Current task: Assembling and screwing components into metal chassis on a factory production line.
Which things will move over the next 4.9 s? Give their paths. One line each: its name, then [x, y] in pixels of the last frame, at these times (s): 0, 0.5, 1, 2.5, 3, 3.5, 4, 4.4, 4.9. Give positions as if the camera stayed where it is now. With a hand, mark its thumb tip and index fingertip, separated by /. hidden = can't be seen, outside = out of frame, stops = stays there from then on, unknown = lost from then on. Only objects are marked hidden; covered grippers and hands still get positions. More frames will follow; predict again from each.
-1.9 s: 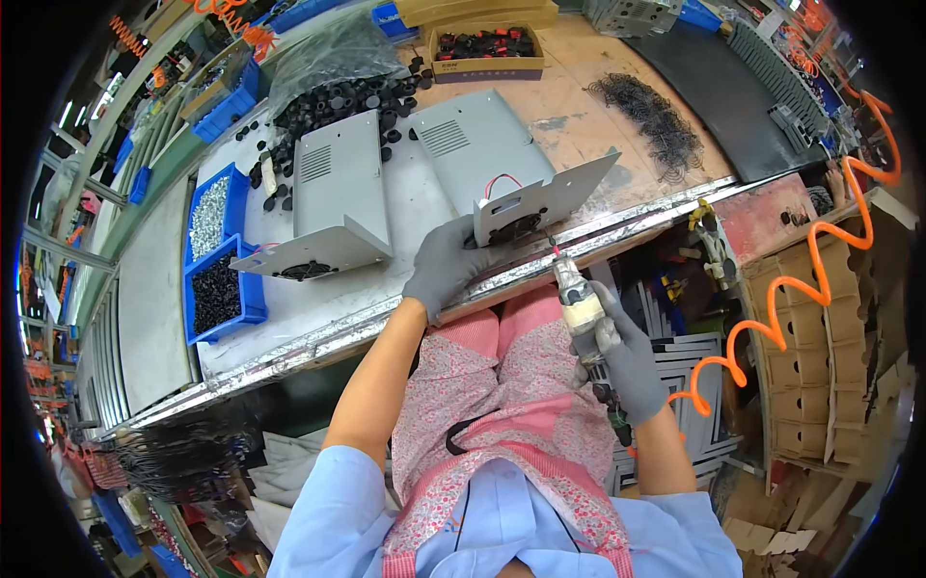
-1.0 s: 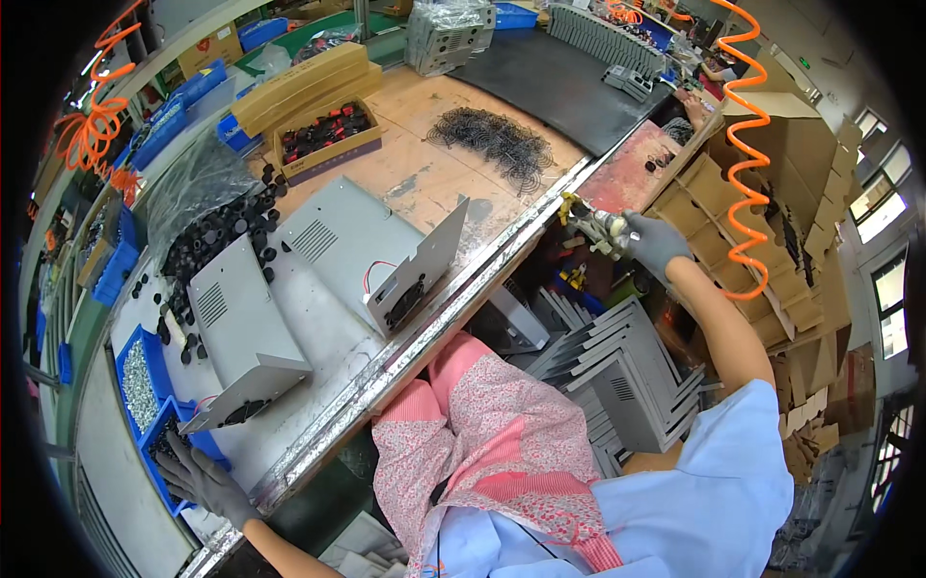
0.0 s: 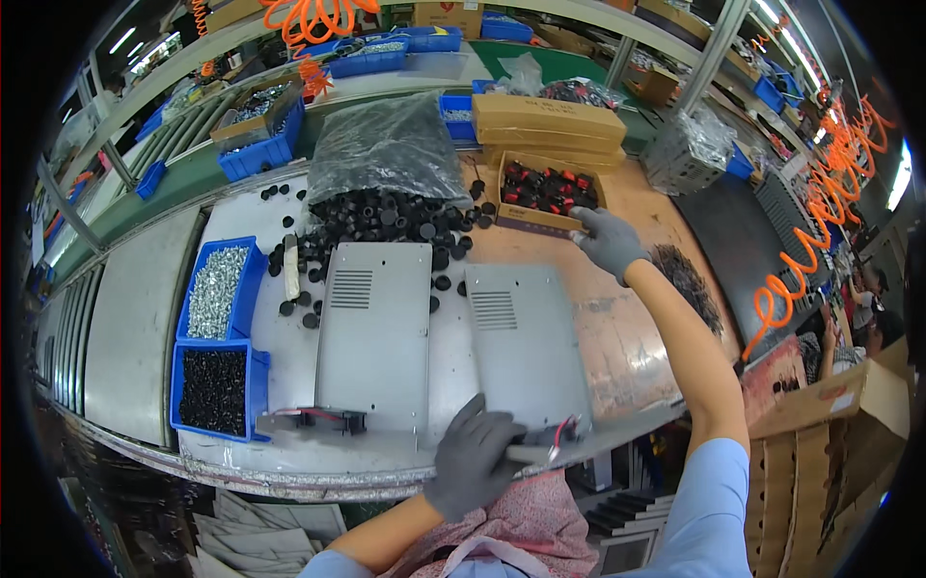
pneumatic screwdriver: [725, 409] [723, 391] stops
grey metal chassis with fan: [527, 361] [510, 386] [512, 378] [516, 387] [505, 388] [506, 390] [492, 402] stops
grey metal chassis with fan: [373, 351] [373, 351] [373, 351] [373, 351] [373, 351] [373, 351] [373, 351] [368, 353] [378, 391]
red and black rocker switch: hidden hidden [596, 187] [515, 475] [514, 473] [506, 455] [504, 489] stops
red and black rocker switch: hidden hidden hidden hidden [569, 510] [562, 499] [428, 550] [349, 539] [332, 505]
left hand: [508, 454]/[517, 432] [485, 471]/[488, 443] [487, 464]/[491, 439] [510, 493]/[476, 460] [527, 476]/[507, 412] [523, 456]/[495, 396] [425, 515]/[446, 483] [284, 428]/[275, 398] [349, 509]/[342, 439]
right hand: [573, 235]/[574, 212] [537, 188]/[522, 168] [603, 195]/[601, 173] [528, 472]/[513, 465] [543, 469]/[573, 440] [535, 457]/[561, 427] [431, 532]/[435, 494] [389, 511]/[367, 490] [387, 509]/[351, 487]

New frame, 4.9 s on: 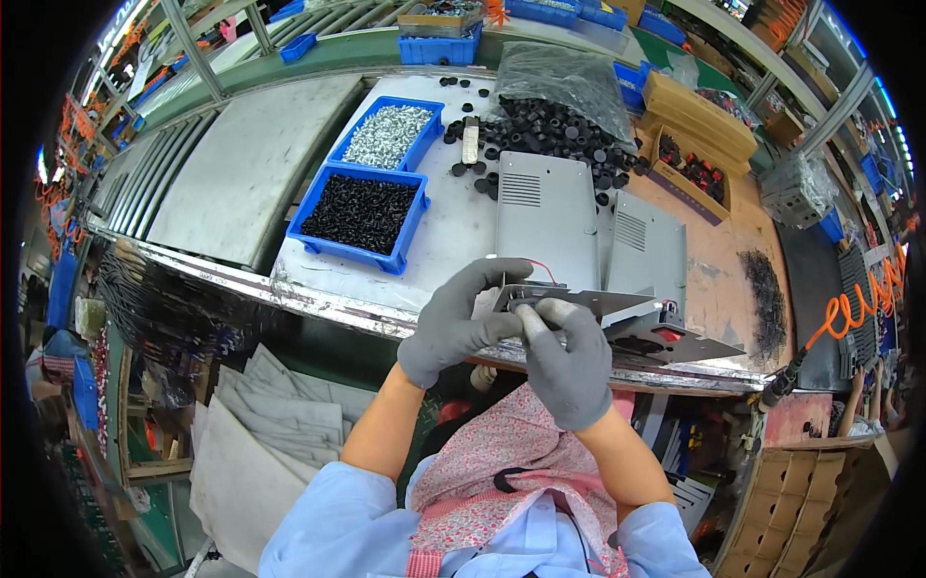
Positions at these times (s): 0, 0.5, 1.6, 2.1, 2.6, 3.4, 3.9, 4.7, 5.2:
grey metal chassis with fan: [648, 277] [648, 277] [648, 277] [648, 277] [643, 267] [655, 282] [665, 299] [666, 260] [564, 219]
grey metal chassis with fan: [548, 249] [547, 242] [552, 244] [538, 244] [532, 240] [565, 248] [578, 273] [203, 164] [137, 218]
red and black rocker switch: [668, 331] [668, 331] [668, 331] [668, 331] [660, 335] [651, 340] [628, 411] [679, 346] [599, 335]
red and black rocker switch: [524, 302] [527, 304] [506, 295] [122, 215] stops
left hand: [520, 323]/[519, 268] [526, 317]/[516, 270] [517, 305]/[502, 258] [471, 294]/[463, 257] [267, 249]/[247, 245] [544, 320]/[551, 266] [522, 374]/[538, 363] [219, 227]/[219, 225] [314, 170]/[317, 132]
right hand: [528, 351]/[523, 307] [545, 323]/[559, 279] [547, 304]/[557, 287] [549, 307]/[560, 289] [600, 321]/[588, 297] [664, 362]/[682, 343] [657, 421]/[661, 400] [697, 371]/[700, 370] [642, 355]/[636, 342]

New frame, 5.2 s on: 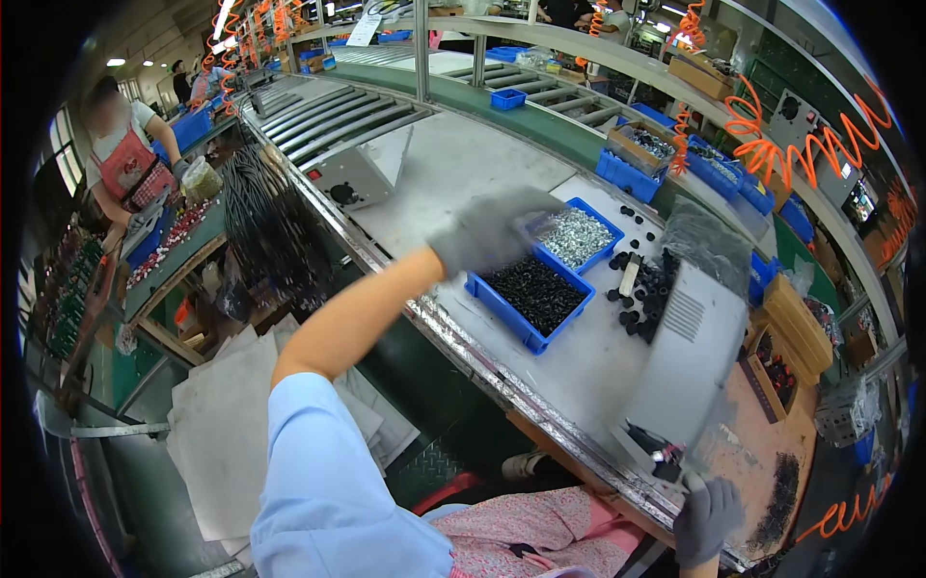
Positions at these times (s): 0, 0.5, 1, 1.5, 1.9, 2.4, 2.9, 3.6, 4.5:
grey metal chassis with fan: [683, 376] [497, 135] [295, 111] stops
red and black rocker switch: [667, 468] [477, 183] [398, 162] [398, 162] hidden hidden hidden hidden hidden
white square board: [441, 176] [441, 176] [448, 187] [397, 157] [317, 108] stops
white square board: [231, 433] [231, 433] [231, 433] [231, 433] [231, 433] [231, 433] [233, 446] [286, 425] [330, 470]
left hand: [541, 242]/[557, 214] [489, 193]/[495, 172] [423, 268]/[416, 237] [360, 223]/[346, 220] [342, 446]/[342, 446] [319, 511]/[326, 514] [322, 499]/[331, 496] [443, 472]/[453, 473] [274, 537]/[285, 549]
right hand: [690, 493]/[693, 481] [610, 403]/[611, 374] [594, 438]/[599, 426] [600, 436]/[603, 426] [603, 432]/[606, 424] [612, 425]/[614, 416] [614, 420]/[613, 414] [425, 450]/[431, 454] [447, 465]/[449, 465]

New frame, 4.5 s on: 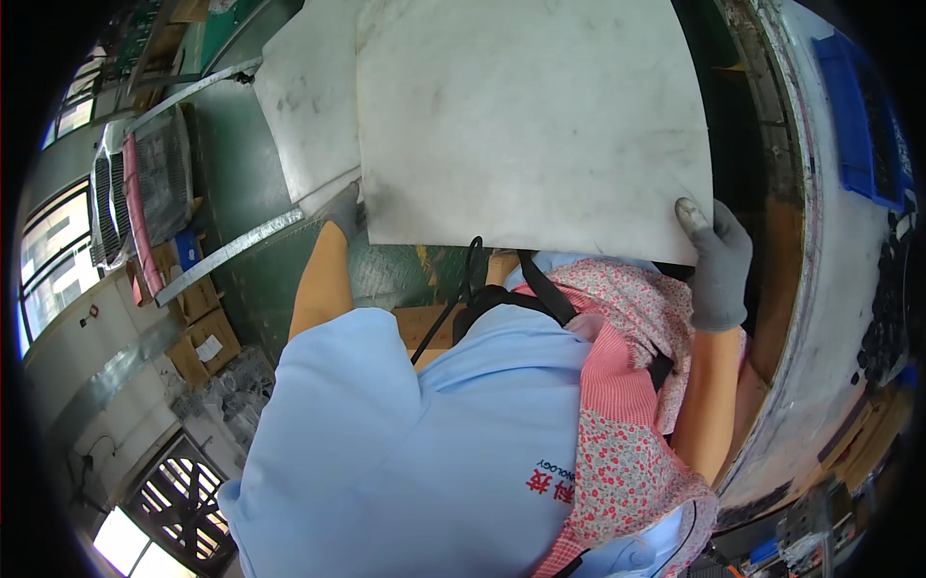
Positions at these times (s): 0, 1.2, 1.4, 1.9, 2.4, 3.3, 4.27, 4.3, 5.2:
left hand: [357, 181]/[366, 196] outside unknown
right hand: [686, 202]/[679, 200] [906, 249]/[893, 224] unknown

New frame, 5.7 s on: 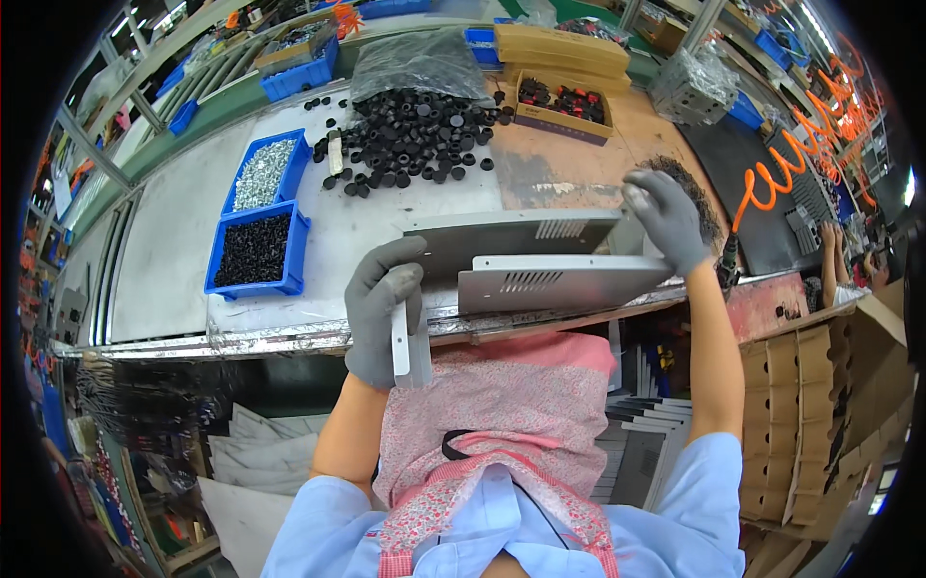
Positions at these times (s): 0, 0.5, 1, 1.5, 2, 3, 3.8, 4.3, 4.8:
bare grey vented chassis panel: [485, 238] [403, 268] [439, 280] [446, 265] stops
bare grey vented chassis panel: [564, 283] [570, 274] [547, 255] stops
left hand: [407, 275]/[418, 246] [467, 358]/[475, 334] [516, 392]/[509, 381] [449, 302]/[441, 263] [407, 173]/[396, 149] [444, 132]/[454, 132] [487, 186]/[483, 174] [427, 205]/[424, 205] [406, 209]/[404, 196]
right hand: [629, 203]/[632, 186] [639, 303]/[652, 271] [593, 248]/[594, 240] [533, 234]/[539, 206] [446, 181]/[466, 148] [471, 141]/[469, 139] [502, 185]/[505, 182] [543, 193]/[546, 193] [546, 181]/[551, 187]

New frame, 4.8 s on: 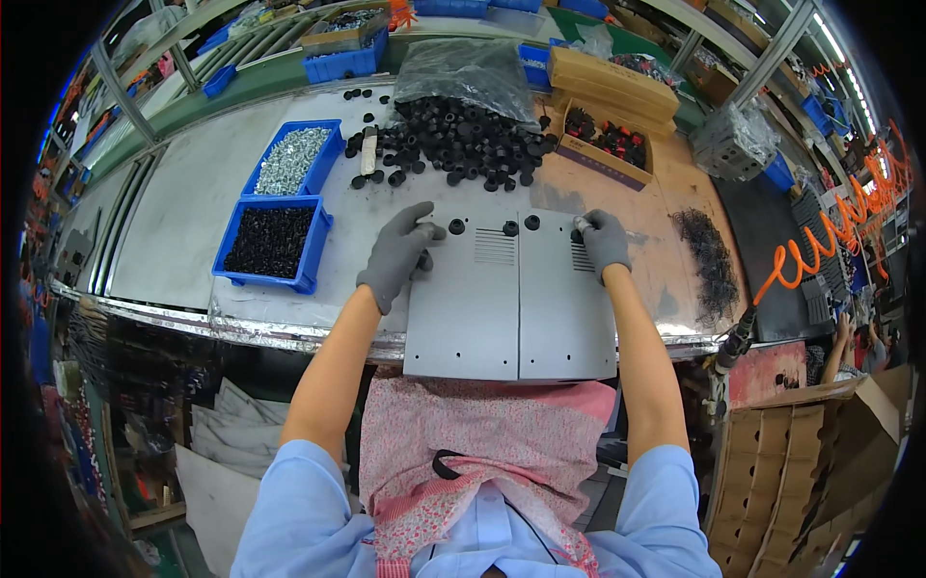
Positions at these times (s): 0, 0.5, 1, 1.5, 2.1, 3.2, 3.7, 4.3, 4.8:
pneumatic screwdriver: [734, 345] [734, 345] [734, 345] [734, 345] [734, 345] hidden hidden [569, 412] [528, 385]
black rubber foot: hidden hidden [459, 286] [453, 301] stops
black rubber foot: hidden hidden hidden [577, 295] [575, 322] [575, 322] [575, 322] [575, 322] hidden
left hand: [435, 228]/[433, 213] [506, 311]/[513, 294] [449, 283]/[460, 271] [441, 301]/[445, 284] [420, 193]/[436, 194] [281, 144]/[286, 152] [289, 143]/[296, 143] [421, 233]/[441, 246] [502, 306]/[515, 329]
right hand: [577, 219]/[581, 226] [537, 309]/[547, 294] [558, 286]/[559, 281] [578, 287]/[576, 277] [563, 283]/[555, 280] [697, 245]/[711, 238] [770, 295]/[783, 278] [709, 341]/[712, 285] [614, 352]/[601, 306]

